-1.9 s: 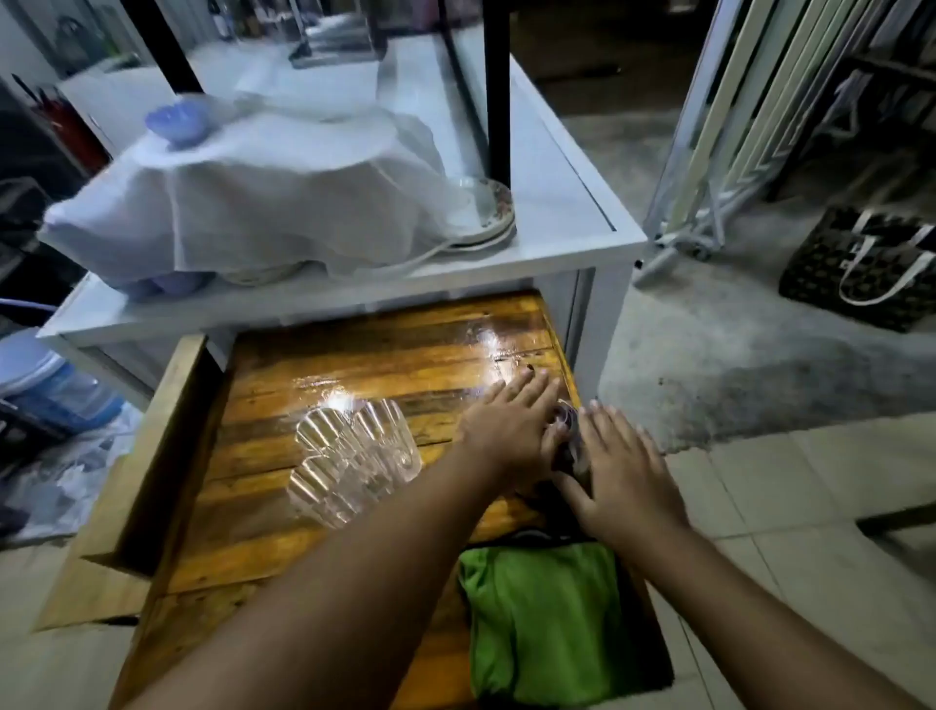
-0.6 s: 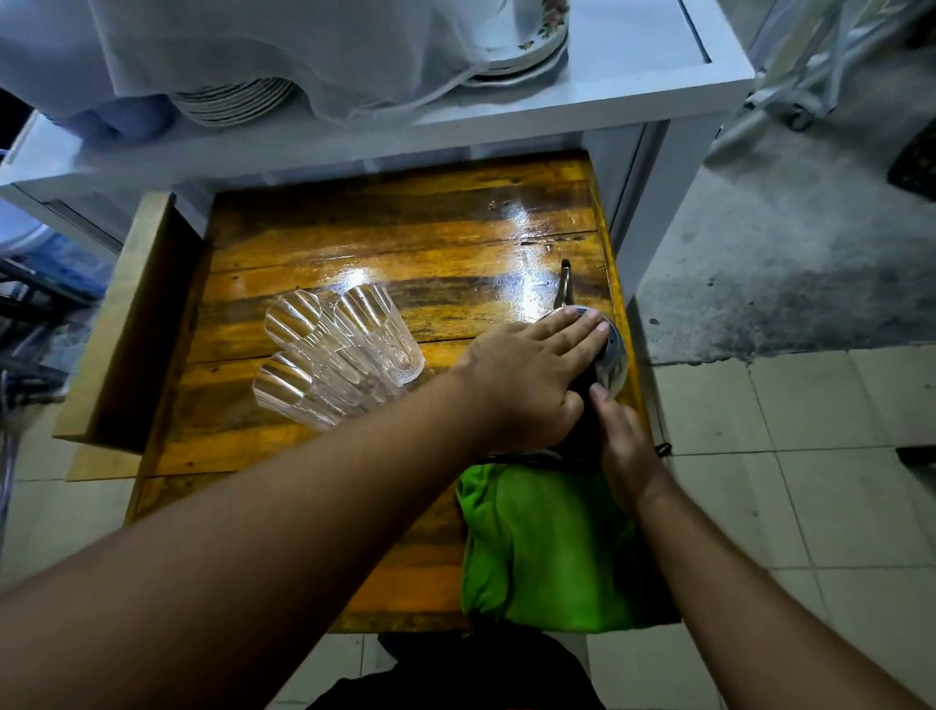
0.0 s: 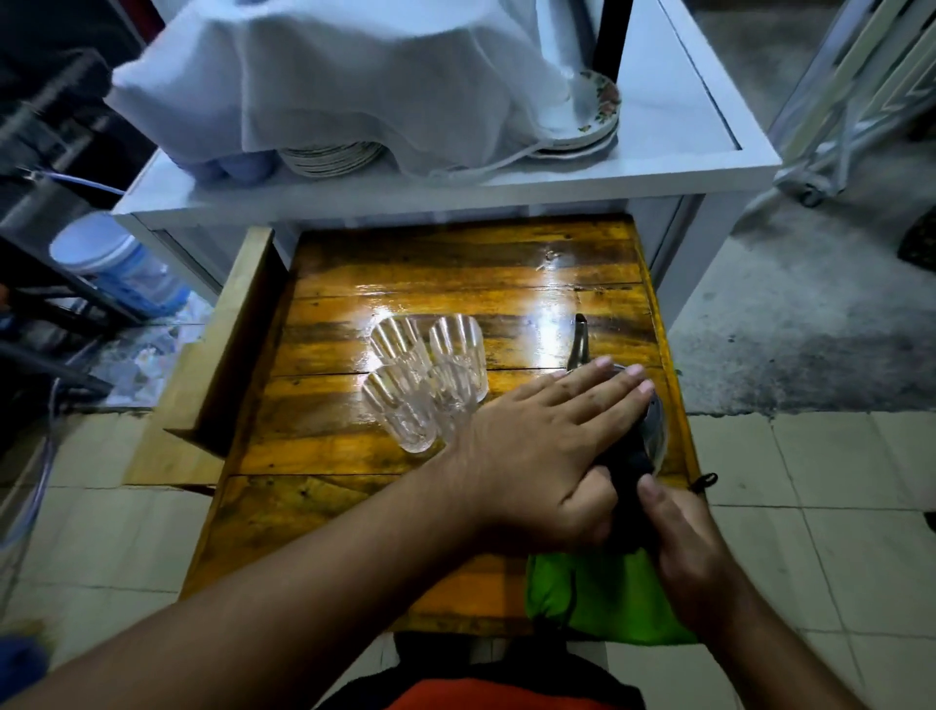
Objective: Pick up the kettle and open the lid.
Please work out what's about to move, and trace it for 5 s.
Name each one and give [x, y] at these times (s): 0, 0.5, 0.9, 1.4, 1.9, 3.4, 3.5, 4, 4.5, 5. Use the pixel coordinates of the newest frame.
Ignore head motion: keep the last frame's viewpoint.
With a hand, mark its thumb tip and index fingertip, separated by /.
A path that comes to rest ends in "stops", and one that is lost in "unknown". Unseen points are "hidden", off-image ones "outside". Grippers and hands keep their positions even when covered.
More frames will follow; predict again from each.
steel kettle with black handle: [611, 457] [417, 521] [360, 535] [331, 540] [325, 546] [307, 546] [308, 545] [299, 548] [317, 552] [342, 541]
left hand: [602, 464]/[644, 372] [401, 527]/[463, 424] [348, 528]/[399, 439] [324, 499]/[387, 427] [322, 482]/[384, 424] [310, 461]/[380, 411] [311, 460]/[381, 411] [303, 460]/[374, 404] [309, 484]/[377, 423] [329, 515]/[385, 435]
right hand: [634, 477]/[577, 513] [462, 536]/[437, 607] [392, 538]/[384, 615] [359, 527]/[352, 601] [346, 510]/[339, 593] [312, 493]/[300, 583] [312, 492]/[301, 583] [309, 494]/[296, 585] [317, 526]/[312, 602] [338, 553]/[360, 602]

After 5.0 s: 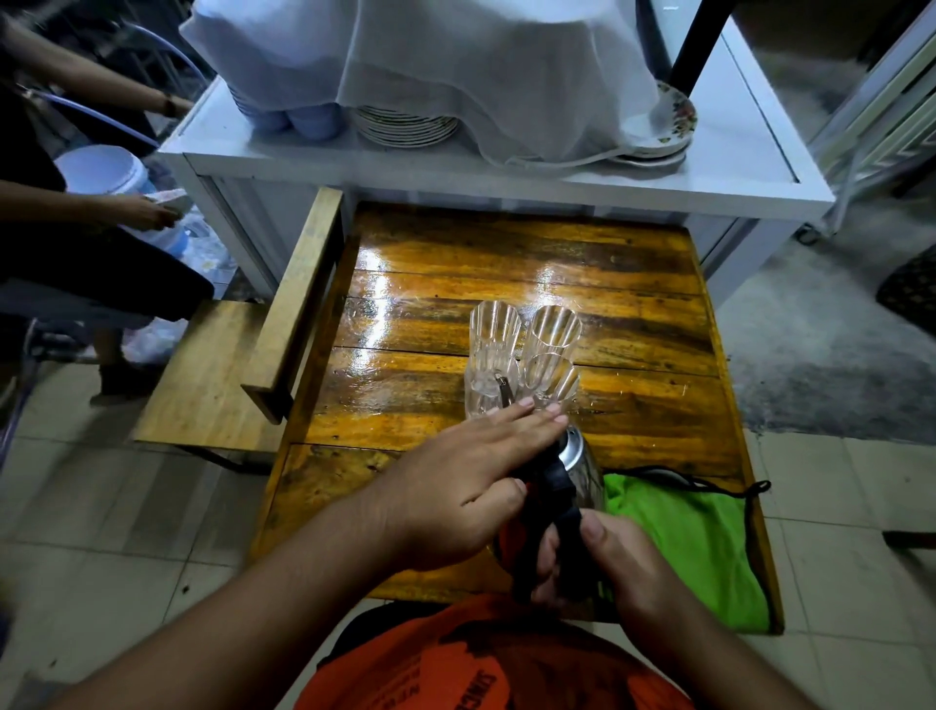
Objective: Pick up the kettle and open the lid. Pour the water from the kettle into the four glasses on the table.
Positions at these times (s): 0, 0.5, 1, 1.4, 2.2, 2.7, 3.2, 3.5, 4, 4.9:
steel kettle with black handle: [547, 507] [541, 489] [534, 442] [524, 428] [525, 420] [529, 412] [537, 407] [544, 399] [558, 390] [549, 415]
left hand: [517, 481]/[564, 410] [518, 481]/[560, 398] [516, 397]/[561, 327] [506, 355]/[549, 308] [516, 254]/[555, 312] [533, 240]/[554, 306] [530, 234]/[555, 297] [533, 226]/[558, 292] [538, 215]/[565, 282] [551, 225]/[576, 300]
right hand: [580, 515]/[542, 566] [570, 485]/[534, 552] [576, 411]/[531, 492] [562, 360]/[518, 451] [556, 308]/[515, 413] [552, 287]/[509, 393] [551, 270]/[511, 381] [559, 258]/[518, 374] [580, 241]/[540, 358] [590, 348]/[568, 445]

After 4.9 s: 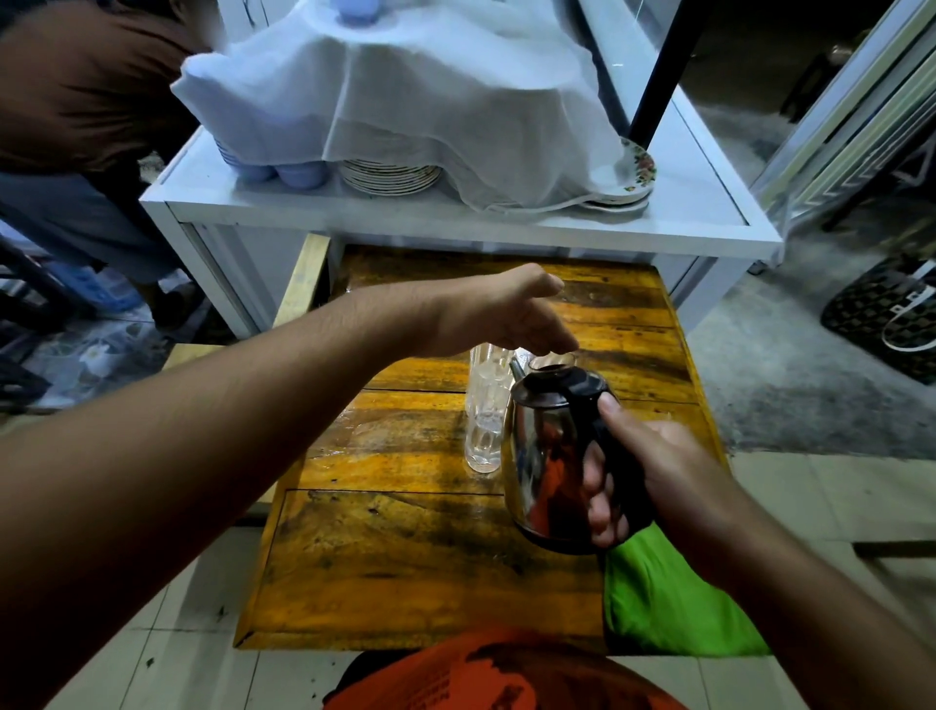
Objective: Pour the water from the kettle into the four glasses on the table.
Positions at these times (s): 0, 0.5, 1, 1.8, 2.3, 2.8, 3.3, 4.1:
steel kettle with black handle: [565, 460] [569, 442] [624, 423] [675, 438] [677, 424] [676, 413] [675, 399] [683, 389]
left hand: [553, 281]/[576, 347] [569, 257]/[583, 330] [645, 225]/[635, 301] [642, 287]/[642, 340] [632, 275]/[650, 332] [623, 264]/[641, 321] [619, 254]/[633, 308] [618, 246]/[628, 304]
right hand: [599, 395]/[584, 488] [614, 388]/[595, 483] [680, 369]/[654, 464] [675, 341]/[672, 422] [661, 308]/[666, 393] [655, 285]/[656, 374] [657, 254]/[649, 356] [658, 235]/[650, 345]

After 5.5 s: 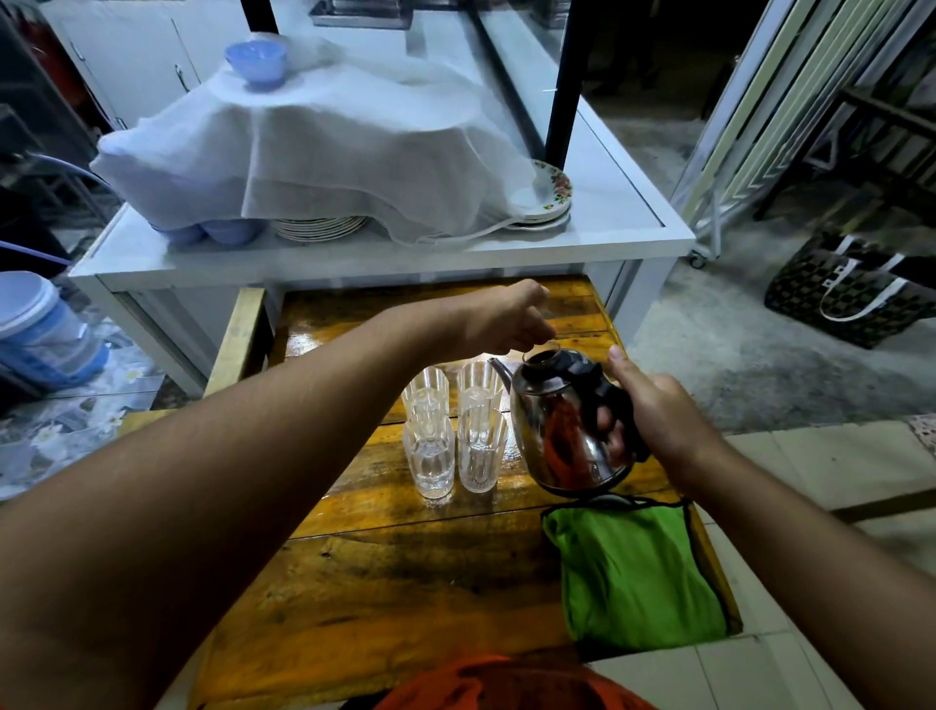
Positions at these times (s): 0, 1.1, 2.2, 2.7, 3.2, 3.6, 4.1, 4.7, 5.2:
steel kettle with black handle: [567, 425] [579, 473] [582, 436] [580, 417] [575, 403] [571, 392] [569, 371] [568, 397] [591, 440]
left hand: [542, 293]/[553, 337] [513, 328]/[533, 376] [476, 331]/[513, 369] [460, 335]/[499, 367] [447, 336]/[487, 363] [437, 332]/[480, 358] [427, 321]/[476, 352] [438, 328]/[483, 359] [517, 323]/[533, 365]
right hand: [613, 344]/[602, 426] [560, 360]/[572, 445] [496, 337]/[541, 407] [493, 349]/[539, 395] [487, 352]/[531, 381] [477, 350]/[525, 372] [466, 329]/[521, 355] [483, 346]/[530, 377] [568, 360]/[600, 404]

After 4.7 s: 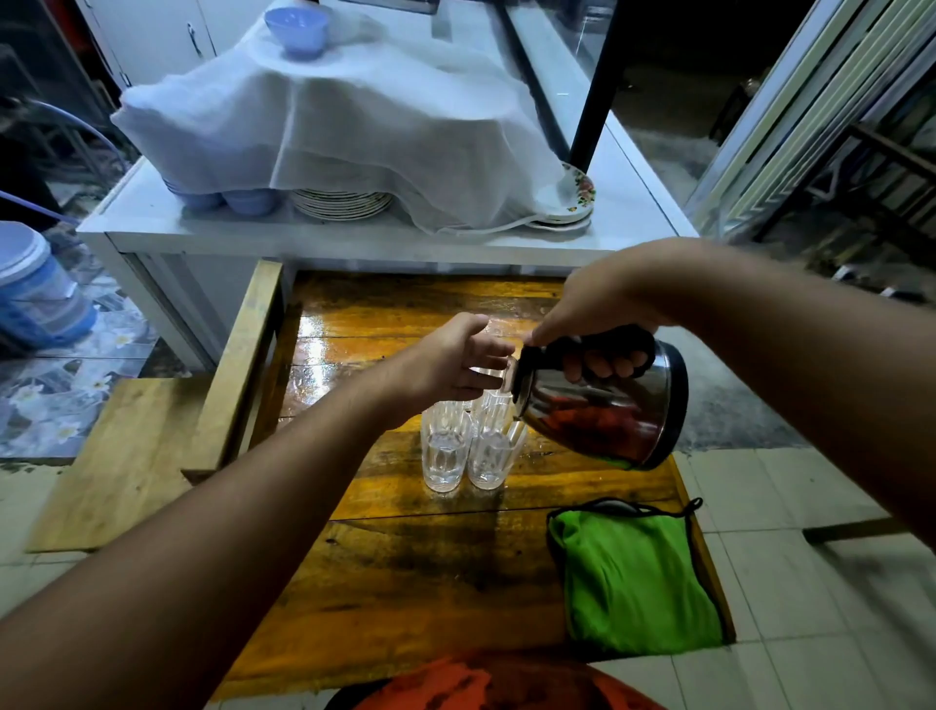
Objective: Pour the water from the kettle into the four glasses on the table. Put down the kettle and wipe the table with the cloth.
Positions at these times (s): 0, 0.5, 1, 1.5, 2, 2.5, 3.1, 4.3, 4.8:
steel kettle with black handle: [600, 398] [612, 442] [639, 459] [617, 424] stops
green cloth with black trim: [636, 578] [636, 578] [636, 578] [636, 578] [636, 578] [636, 578] [618, 553] [579, 527] [569, 537]
left hand: [483, 318]/[521, 353] [562, 320]/[568, 364] [667, 345]/[644, 377] [676, 364]/[658, 360] [674, 414]/[667, 382] [628, 494]/[610, 435] [524, 569]/[499, 516] [512, 571]/[500, 519] [474, 570]/[446, 520]
right hand: [528, 340]/[576, 375] [613, 361]/[640, 407] [695, 384]/[696, 433] [692, 377]/[652, 429] [685, 408]/[628, 444] [686, 470]/[670, 472] [558, 546]/[573, 495] [533, 534]/[538, 484] [522, 536]/[531, 487]

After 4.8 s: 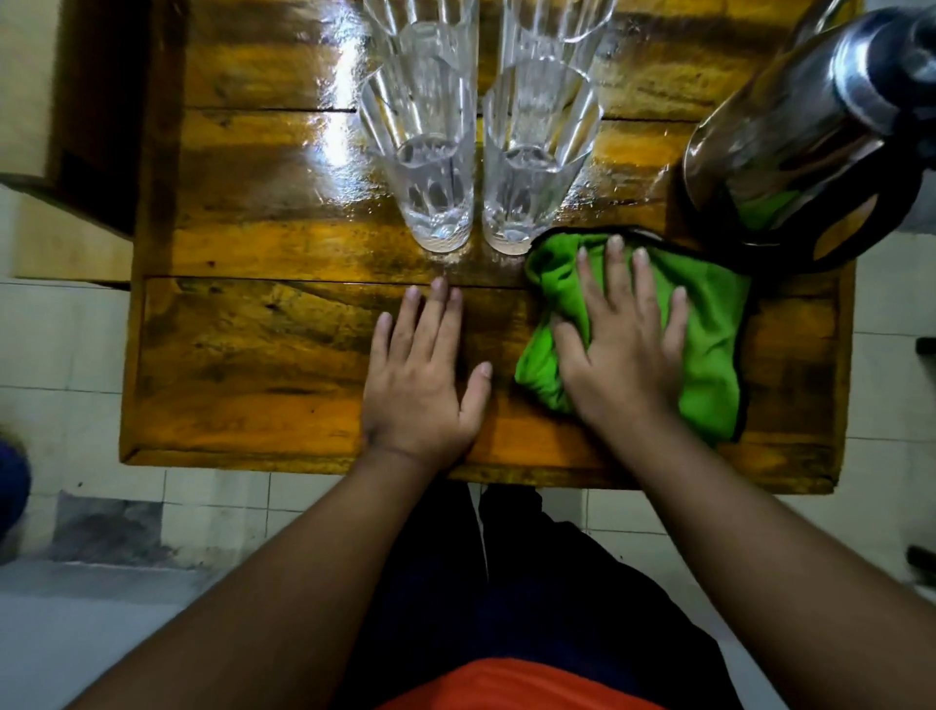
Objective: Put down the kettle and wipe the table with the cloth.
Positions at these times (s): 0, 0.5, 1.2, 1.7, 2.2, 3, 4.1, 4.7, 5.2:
green cloth with black trim: [636, 334] [606, 343] [562, 405] [526, 397] [499, 394] [417, 358] [367, 364] [406, 393] [428, 385]
left hand: [482, 363]/[448, 291] [473, 361]/[446, 291] [410, 354]/[377, 282] [401, 364]/[377, 287] [367, 364]/[346, 288] [323, 366]/[308, 301] [256, 357]/[241, 291] [261, 356]/[241, 291] [307, 349]/[287, 277]
right hand: [562, 324]/[591, 254] [530, 343]/[553, 271] [484, 426]/[502, 348] [451, 430]/[461, 348] [425, 415]/[441, 335] [349, 367]/[369, 292] [308, 399]/[307, 319] [337, 404]/[341, 324] [367, 398]/[370, 319]

